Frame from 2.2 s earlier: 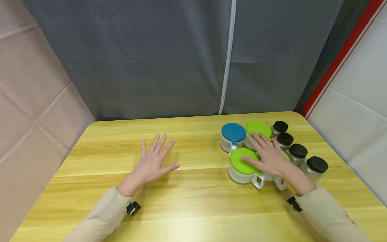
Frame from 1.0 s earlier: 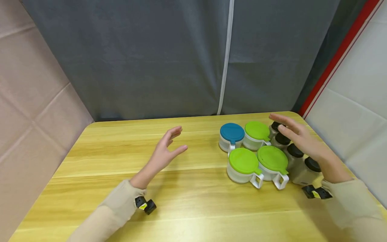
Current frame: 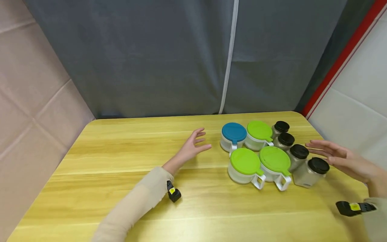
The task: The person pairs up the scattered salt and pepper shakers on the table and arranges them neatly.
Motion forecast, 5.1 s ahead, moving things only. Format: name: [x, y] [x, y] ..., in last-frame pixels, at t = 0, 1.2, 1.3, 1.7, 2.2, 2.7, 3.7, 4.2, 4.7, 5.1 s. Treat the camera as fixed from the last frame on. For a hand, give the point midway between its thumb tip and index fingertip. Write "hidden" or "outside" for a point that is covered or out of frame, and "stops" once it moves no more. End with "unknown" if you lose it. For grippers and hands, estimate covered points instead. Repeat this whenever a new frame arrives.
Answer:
white seasoning pot with blue lid: [233, 137] [233, 137] [233, 137] [233, 137] [233, 137] [233, 139] [220, 138] [202, 140] [184, 140] [169, 137]
glass shaker with black cap: [312, 172] [312, 172] [312, 172] [312, 172] [311, 172] [311, 173] [318, 169] [325, 165] [335, 157] [337, 147]
left hand: [207, 137] [225, 132] [226, 132] [229, 131] [231, 132] [232, 134] [219, 133] [200, 135] [181, 134] [166, 131]
right hand: [320, 150] [318, 165] [318, 166] [317, 165] [317, 166] [317, 166] [325, 161] [333, 155] [345, 147] [346, 133]

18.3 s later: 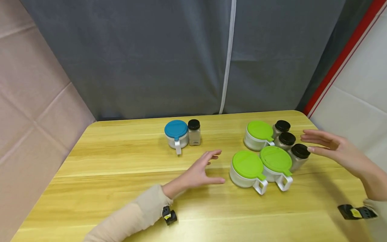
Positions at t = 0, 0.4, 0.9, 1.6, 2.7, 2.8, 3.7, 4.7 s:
white seasoning pot with green lid: [246, 169] [246, 169] [246, 169] [247, 169] [248, 169] [248, 170] [240, 171] [212, 167]
glass shaker with black cap: [298, 157] [298, 157] [298, 157] [298, 157] [298, 157] [298, 157] [301, 159] [316, 151]
left hand: [224, 166] [230, 168] [239, 168] [245, 166] [249, 166] [249, 166] [240, 167] [212, 162]
right hand: [309, 141] [310, 146] [307, 150] [304, 152] [303, 154] [303, 154] [306, 153] [324, 143]

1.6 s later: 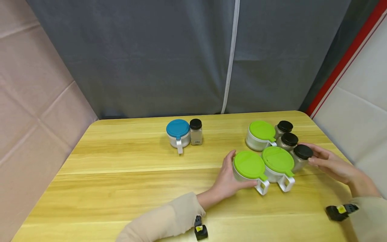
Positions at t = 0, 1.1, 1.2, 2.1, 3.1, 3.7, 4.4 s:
white seasoning pot with green lid: [249, 169] [249, 169] [249, 170] [241, 171] [213, 167] [200, 159] [191, 157]
glass shaker with black cap: [300, 157] [300, 158] [300, 158] [303, 160] [318, 152] [322, 148] [303, 147]
left hand: [246, 166] [251, 166] [251, 166] [242, 167] [214, 162] [199, 154] [190, 152]
right hand: [306, 153] [305, 155] [305, 155] [309, 154] [327, 144] [331, 140] [311, 139]

